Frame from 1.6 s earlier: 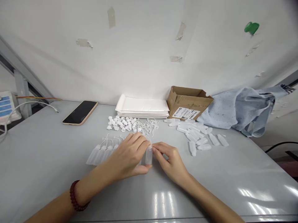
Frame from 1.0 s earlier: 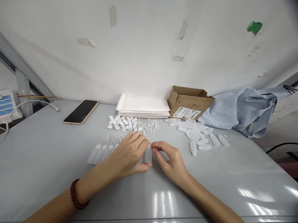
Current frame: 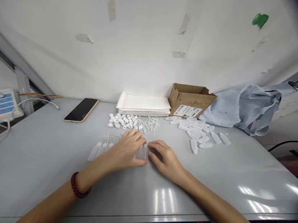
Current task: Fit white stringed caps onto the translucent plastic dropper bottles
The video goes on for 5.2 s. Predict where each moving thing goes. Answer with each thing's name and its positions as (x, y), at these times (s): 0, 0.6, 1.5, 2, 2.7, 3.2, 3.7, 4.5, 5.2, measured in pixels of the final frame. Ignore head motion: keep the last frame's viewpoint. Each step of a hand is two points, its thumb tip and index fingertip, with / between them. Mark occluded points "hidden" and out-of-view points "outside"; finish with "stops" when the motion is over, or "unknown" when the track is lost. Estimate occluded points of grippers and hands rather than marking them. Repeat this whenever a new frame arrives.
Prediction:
translucent dropper bottle: (194, 146) (194, 146) (193, 147) (190, 138) (171, 141) (170, 142) (170, 142) (161, 143) (163, 139)
white stringed cap: hidden hidden hidden (141, 124) (139, 116) (141, 114) (142, 115) (149, 131) (151, 132)
left hand: (145, 160)/(146, 147) (147, 152)/(145, 140) (140, 128)/(142, 132) (142, 124)/(143, 128) (142, 116)/(141, 116) (145, 114)/(142, 114) (143, 116)/(145, 117) (152, 128)/(152, 128) (153, 129)/(152, 130)
right hand: (152, 152)/(146, 148) (152, 153)/(147, 149) (193, 143)/(197, 145) (184, 138)/(185, 135) (166, 140)/(164, 136) (165, 141)/(164, 136) (164, 141)/(163, 137) (160, 148)/(157, 133) (166, 136)/(164, 136)

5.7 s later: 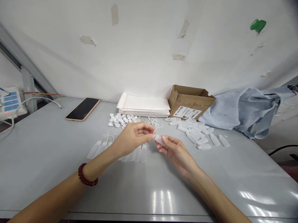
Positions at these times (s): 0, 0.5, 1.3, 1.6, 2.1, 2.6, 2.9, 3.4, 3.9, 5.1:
translucent dropper bottle: (160, 140) (161, 143) (159, 142) (157, 144) (156, 147) (153, 150) (152, 151) (151, 152) (151, 152) (148, 155)
white stringed cap: (154, 136) (156, 137) (159, 134) (159, 136) (159, 139) (153, 142) (153, 142) (151, 143) (151, 144) (150, 146)
left hand: (156, 135)/(155, 132) (160, 140)/(161, 137) (161, 153)/(162, 135) (155, 149)/(162, 140) (155, 152)/(159, 141) (153, 157)/(153, 147) (153, 157)/(153, 147) (154, 159)/(150, 149) (156, 163)/(150, 149) (150, 162)/(148, 151)
right hand: (162, 136)/(158, 140) (161, 137)/(158, 146) (160, 139)/(155, 139) (161, 136)/(154, 138) (159, 138)/(154, 140) (156, 143)/(154, 143) (156, 144)/(153, 146) (156, 145)/(152, 150) (155, 146)/(150, 150) (155, 148)/(151, 150)

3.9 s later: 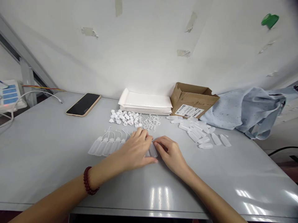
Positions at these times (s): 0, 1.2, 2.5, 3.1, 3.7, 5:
translucent dropper bottle: hidden hidden (184, 128) (188, 129) (190, 129) (158, 136)
left hand: (157, 161)/(151, 147) (151, 159)/(149, 148) (148, 163)/(148, 149) (138, 124)/(139, 127) (144, 124)/(143, 128) (144, 126)/(144, 128)
right hand: (156, 143)/(152, 147) (156, 146)/(153, 148) (155, 146)/(152, 148) (176, 130)/(174, 132) (188, 130)/(186, 128) (162, 140)/(169, 141)

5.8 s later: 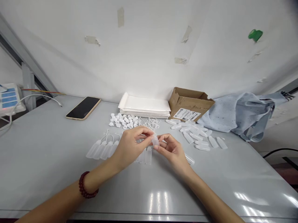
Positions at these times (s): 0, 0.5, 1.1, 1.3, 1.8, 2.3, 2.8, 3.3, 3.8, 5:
translucent dropper bottle: (155, 141) (156, 142) (156, 144) (156, 145) (158, 150) (156, 156) stops
white stringed cap: (153, 135) (155, 138) (156, 137) (156, 138) (158, 142) (155, 147) stops
translucent dropper bottle: (189, 159) (189, 159) (189, 159) (189, 159) (189, 159) (189, 159) (189, 159) (189, 159) (189, 159) (185, 149)
left hand: (153, 136)/(155, 137) (155, 140)/(156, 141) (154, 150)/(159, 137) (154, 152)/(159, 139) (156, 155)/(159, 143) (154, 162)/(156, 149) (154, 163)/(155, 150) (154, 166)/(154, 150) (154, 164)/(153, 149) (144, 129)/(143, 132)
right hand: (156, 146)/(160, 143) (155, 148)/(153, 135) (155, 147)/(152, 136) (155, 147)/(152, 137) (157, 143)/(155, 145) (156, 148)/(158, 156) (156, 149)/(159, 157) (155, 149)/(156, 154) (155, 149)/(154, 151) (186, 152)/(184, 150)

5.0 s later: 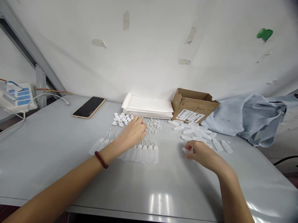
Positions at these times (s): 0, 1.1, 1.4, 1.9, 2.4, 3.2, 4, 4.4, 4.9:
translucent dropper bottle: (188, 151) (164, 145) (163, 146) (163, 144) (165, 150) (166, 151) (163, 156) stops
white stringed cap: (145, 128) (161, 140) (161, 141) (164, 139) (166, 140) (167, 142) (165, 146) stops
left hand: (146, 129)/(145, 132) (160, 141)/(163, 144) (159, 141)/(163, 144) (161, 148)/(167, 139) (165, 156)/(167, 143) (165, 159)/(168, 141) (162, 163)/(164, 150) stops
right hand: (189, 154)/(187, 152) (159, 148)/(162, 135) (159, 148)/(160, 140) (163, 144)/(163, 138) (167, 140)/(165, 144) (169, 141)/(167, 145) (169, 149)/(167, 154) stops

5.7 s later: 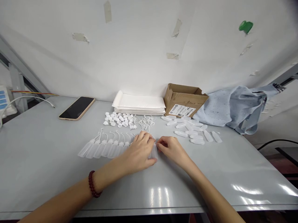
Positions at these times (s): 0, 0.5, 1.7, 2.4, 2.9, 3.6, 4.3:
translucent dropper bottle: (181, 133) (181, 133) (179, 132) (181, 133) (176, 132) (155, 137) (155, 135)
white stringed cap: hidden hidden hidden hidden (142, 117) (147, 125) (144, 125)
left hand: (155, 159)/(156, 146) (155, 159)/(155, 146) (153, 144)/(149, 133) (149, 129)/(151, 127) (143, 115)/(142, 116) (146, 125)/(148, 123) (144, 123)/(145, 121)
right hand: (159, 144)/(157, 149) (159, 144)/(158, 149) (181, 132)/(176, 130) (187, 136)/(180, 132) (180, 136)/(173, 132) (156, 141)/(157, 126) (158, 140)/(155, 130)

